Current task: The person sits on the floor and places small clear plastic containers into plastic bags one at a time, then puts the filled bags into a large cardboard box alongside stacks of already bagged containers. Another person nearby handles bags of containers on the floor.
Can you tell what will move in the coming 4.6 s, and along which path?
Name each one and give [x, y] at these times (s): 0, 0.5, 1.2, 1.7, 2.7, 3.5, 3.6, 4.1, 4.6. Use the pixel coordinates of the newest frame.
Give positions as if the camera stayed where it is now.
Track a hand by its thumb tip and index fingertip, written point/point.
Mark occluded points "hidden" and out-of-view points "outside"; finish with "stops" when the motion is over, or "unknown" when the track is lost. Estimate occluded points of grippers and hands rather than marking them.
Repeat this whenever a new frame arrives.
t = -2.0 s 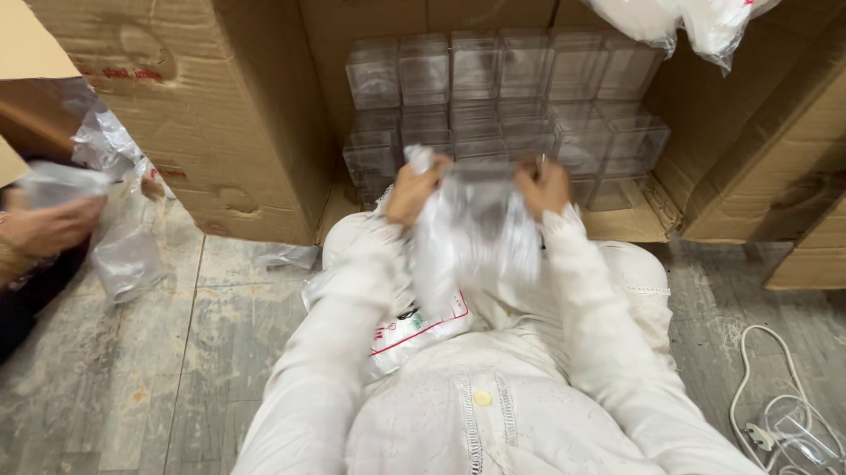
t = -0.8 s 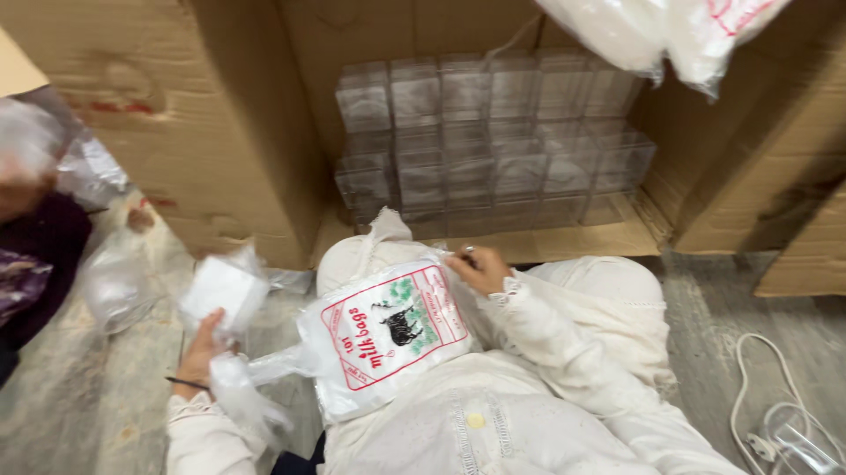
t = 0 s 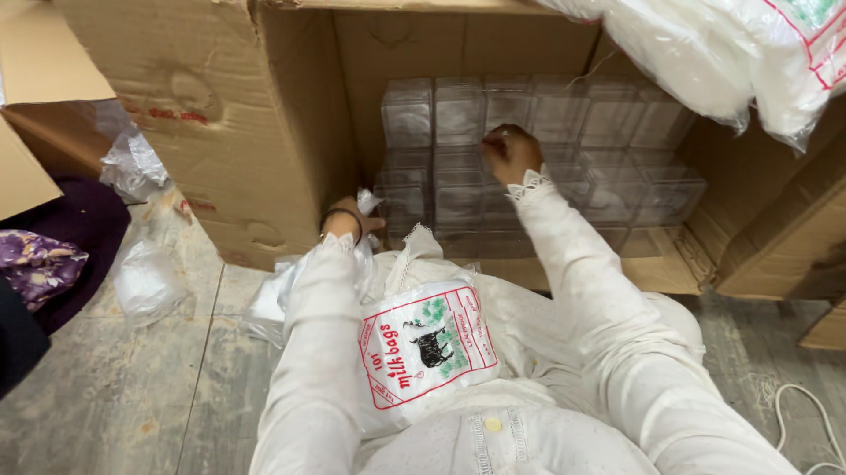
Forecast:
bunch of clear plastic bags: [362, 244] [398, 226] [402, 232] [399, 230] [334, 259] [333, 267] stops
clear plastic container: [407, 113] [406, 113] [408, 113] [437, 229] [442, 223] stops
clear plastic container: hidden hidden hidden [437, 210] [488, 247] [490, 220] stops
clear plastic container: [457, 112] [457, 112] [457, 112] [457, 112] [457, 112] [457, 112] [457, 112] [452, 111] [569, 187]
left hand: [388, 223]/[362, 205] [432, 214]/[392, 182] [435, 213]/[402, 185] [422, 218]/[394, 184] [430, 213]/[410, 217] [428, 226]/[410, 222] stops
right hand: [485, 144]/[489, 140] [419, 114]/[419, 90] [454, 154]/[446, 136] [453, 249]/[443, 201] [476, 261]/[483, 220] [482, 144]/[493, 102] [467, 127]/[475, 86] [450, 147]/[448, 113] [587, 212]/[598, 153]

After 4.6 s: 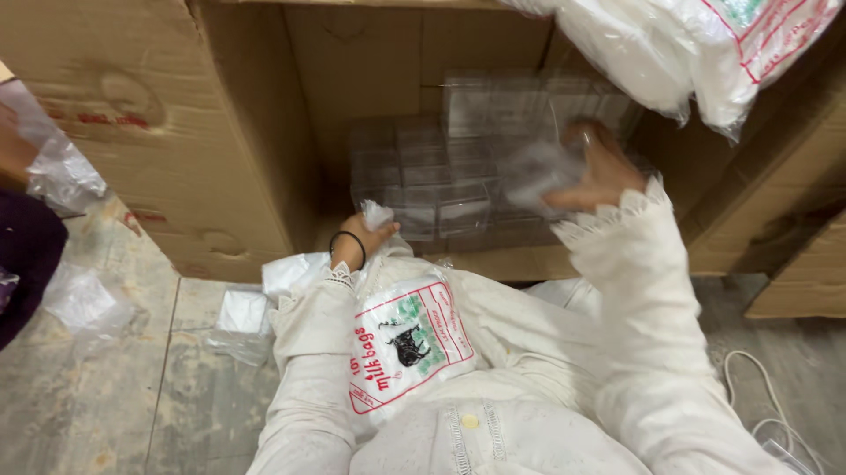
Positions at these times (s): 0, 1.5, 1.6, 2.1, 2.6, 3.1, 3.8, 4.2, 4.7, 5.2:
bunch of clear plastic bags: [297, 273] [279, 278] [267, 292] [356, 291] [345, 311] [392, 334] [409, 338] [404, 344] [369, 269] [355, 284]
clear plastic container: [416, 218] [416, 218] [416, 218] [416, 218] [416, 218] [416, 218] [416, 218] [416, 218] [398, 212] [380, 243]
clear plastic container: [531, 178] [500, 206] stops
clear plastic container: [555, 165] [557, 202] [554, 204] [550, 205] stops
clear plastic bag: hidden hidden hidden hidden hidden hidden hidden [424, 317] [393, 234] [379, 255]
left hand: [396, 227]/[384, 221] [373, 227]/[360, 225] [356, 226]/[347, 226] [333, 221]/[361, 230] [298, 241]/[333, 244] [385, 262]/[385, 269] [408, 276]/[405, 271] [407, 282]/[416, 288] [365, 197]/[367, 192] [350, 222]/[359, 217]
right hand: [549, 201]/[557, 144] [548, 216]/[569, 180] [552, 216]/[569, 184] [555, 203]/[592, 177] outside [455, 308]/[465, 239] [437, 269]/[433, 270] [443, 261]/[438, 273] [428, 206]/[430, 202] [421, 211]/[423, 215]

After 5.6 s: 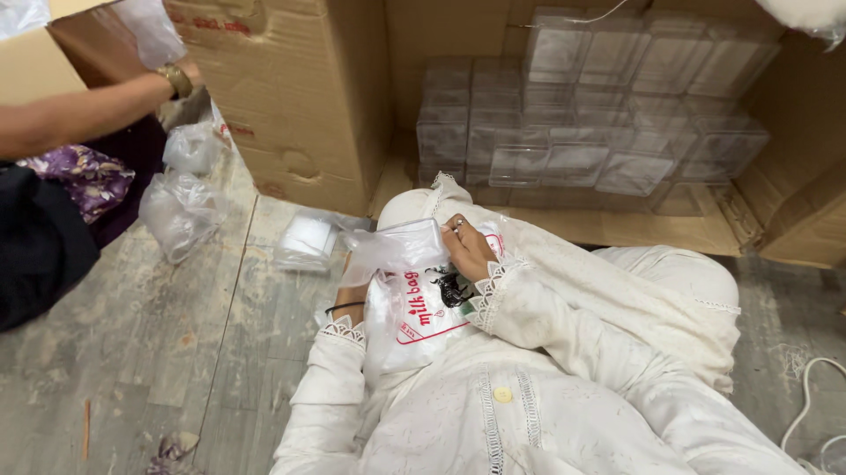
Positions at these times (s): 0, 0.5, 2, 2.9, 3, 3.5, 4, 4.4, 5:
bunch of clear plastic bags: [377, 270] [381, 348] [454, 289] [469, 290] [472, 291] [475, 293] [435, 230] [463, 211] [404, 323]
clear plastic container: [412, 248] [414, 279] [303, 274] stops
clear plastic container: [517, 162] [517, 162] [517, 162] [517, 162] [517, 162] [517, 162] [517, 162] [512, 157] [478, 289]
clear plastic bag: [403, 251] [419, 281] [308, 281] stops
clear plastic bag: hidden hidden hidden [499, 270] [500, 271] [503, 272] [502, 229] [515, 160] [479, 280]
left hand: [390, 252]/[397, 244] [388, 291]/[401, 287] [453, 227]/[448, 223] [472, 230]/[474, 237] [477, 231]/[476, 244] [486, 233]/[488, 247] [468, 175]/[478, 171] [477, 126]/[480, 146] [445, 263]/[453, 254]
right hand: [444, 230]/[448, 237] [408, 263]/[411, 263] [486, 216]/[480, 225] [516, 222]/[513, 226] [516, 223]/[513, 230] [526, 226]/[520, 237] [537, 190]/[533, 182] [538, 146]/[536, 152] [462, 199]/[460, 212]

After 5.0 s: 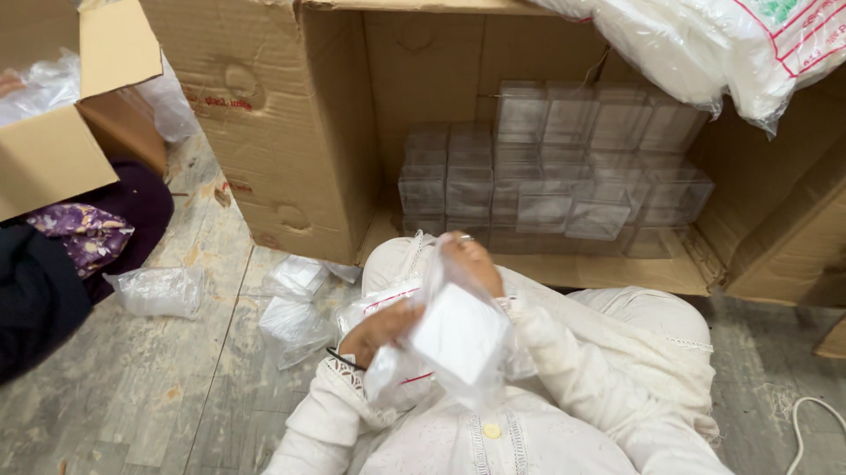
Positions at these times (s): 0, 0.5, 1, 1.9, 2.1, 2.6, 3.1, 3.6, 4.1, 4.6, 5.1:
bunch of clear plastic bags: [390, 369] [248, 392] [331, 301] [463, 311] [466, 314] [472, 321] [455, 299] [499, 281] [451, 330] [315, 370] [275, 382]
clear plastic container: [459, 332] [367, 350] [272, 368] stops
clear plastic container: [543, 208] [543, 208] [543, 208] [543, 208] [543, 208] [543, 208] [543, 208] [534, 222] [482, 270] [311, 279] [296, 310]
clear plastic container: [598, 216] [598, 216] [598, 216] [598, 216] [598, 216] [598, 216] [598, 216] [598, 216] [598, 216] [598, 216] [564, 264]
clear plastic bag: [459, 323] [362, 348] [271, 371] stops
clear plastic bag: hidden hidden hidden hidden hidden [489, 302] [499, 290] [530, 238] [482, 277] [315, 286] [298, 313]
left hand: [428, 308]/[438, 300] [254, 339]/[250, 353] [316, 261]/[330, 249] [469, 256]/[462, 241] [482, 267]/[474, 256] [482, 262]/[482, 273] [490, 232]/[495, 235] [508, 192]/[513, 204] [452, 223]/[464, 233] [323, 306]/[300, 287] [295, 336]/[280, 322]
right hand: [444, 247]/[442, 259] [473, 281]/[471, 281] [440, 281]/[442, 257] [492, 258]/[491, 258] [505, 255]/[502, 263] [518, 251]/[511, 261] [552, 246]/[549, 240] [564, 197]/[560, 209] [524, 207]/[521, 222] [507, 277]/[512, 270] [546, 284]/[580, 255]

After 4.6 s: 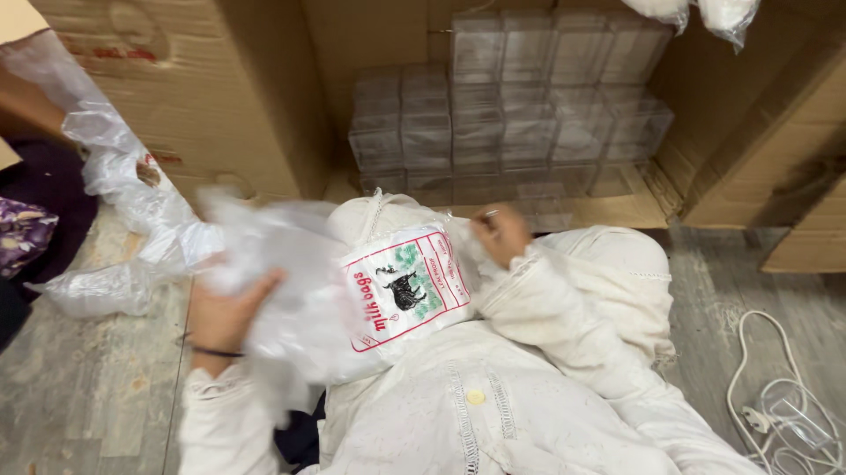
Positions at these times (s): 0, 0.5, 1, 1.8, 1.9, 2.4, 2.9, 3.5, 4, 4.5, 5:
bunch of clear plastic bags: [284, 343] [249, 358] [443, 243] [474, 279] [466, 291] [506, 262] [484, 272] [346, 337] [283, 306] [294, 290] [319, 244]
clear plastic container: [264, 251] [260, 284] [257, 294] [257, 294] [257, 294] [257, 294] [257, 294] [257, 294] hidden hidden hidden
clear plastic container: [542, 207] [530, 208] [527, 204] [521, 194] [521, 194] [512, 195] [507, 207] [348, 257] [268, 271] [262, 272] [256, 274]
clear plastic container: [476, 49] [476, 49] [476, 49] [476, 49] [476, 49] [476, 49] [476, 49] [476, 49] [474, 54] [471, 69] [404, 167]
clear plastic bag: [271, 257] [263, 286] [258, 301] [258, 301] [258, 301] [258, 301] [258, 301] [258, 301] hidden hidden hidden
clear plastic bag: hidden hidden hidden [495, 259] [489, 278] [507, 175] [489, 185] [352, 267] [272, 271] [264, 275] [255, 281]
left hand: [282, 278]/[255, 260] [263, 309]/[244, 297] [434, 176]/[433, 147] [485, 226]/[486, 244] [464, 237]/[475, 255] [479, 223]/[478, 226] [487, 205]/[486, 204] [326, 294]/[329, 263] [256, 267]/[251, 296] [289, 243]/[285, 244] [396, 207]/[375, 175]
right hand: [475, 227]/[479, 220] [514, 230]/[546, 198] [472, 223]/[467, 198] [514, 218]/[512, 229] [517, 235]/[515, 245] [530, 188]/[539, 192] [544, 184]/[539, 193] [431, 193]/[434, 187] [480, 69]/[496, 26] [492, 79]/[509, 23] [420, 198]/[405, 144]

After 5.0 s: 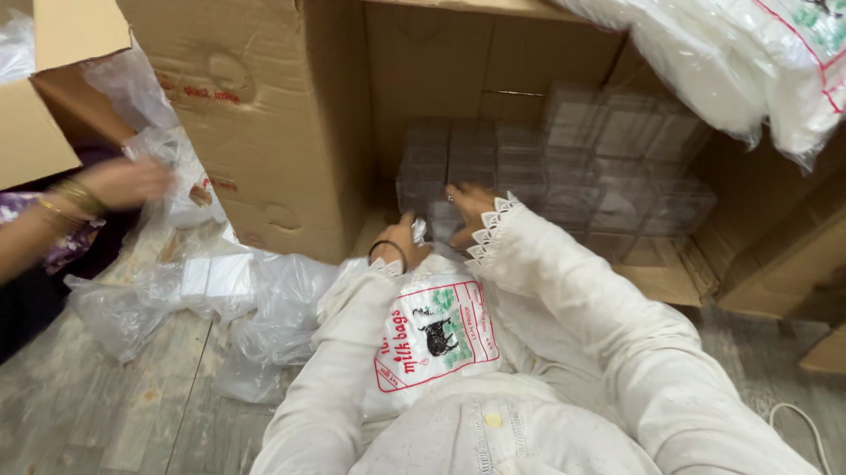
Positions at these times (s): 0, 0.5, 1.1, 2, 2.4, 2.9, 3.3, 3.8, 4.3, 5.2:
bunch of clear plastic bags: [346, 274] [349, 267] [346, 273] [343, 271] [339, 268] [335, 266] [333, 266] [334, 263] [394, 295] [439, 312]
clear plastic container: [465, 201] [519, 209] [500, 213] stops
clear plastic container: [571, 119] [571, 119] [569, 111] [564, 114] [568, 233] [550, 216] stops
clear plastic container: hidden hidden hidden hidden [585, 211] [596, 233] [599, 218] [595, 221] [605, 249] [582, 275]
left hand: [427, 248]/[409, 214] [442, 224]/[413, 221] [443, 231]/[414, 231] [444, 233]/[416, 231] [445, 231]/[416, 229] [442, 231]/[410, 230] [441, 230]/[410, 229] [439, 229]/[407, 228] [405, 207]/[412, 213] [441, 258]/[435, 280]
right hand: [453, 244]/[445, 190] [524, 225]/[529, 177] [535, 134]/[552, 94] [588, 156]/[585, 137] [573, 258]/[572, 204] [577, 258]/[587, 208] [586, 233]/[593, 188] [588, 230]/[609, 199] [579, 242]/[590, 231] [475, 261]/[475, 260]

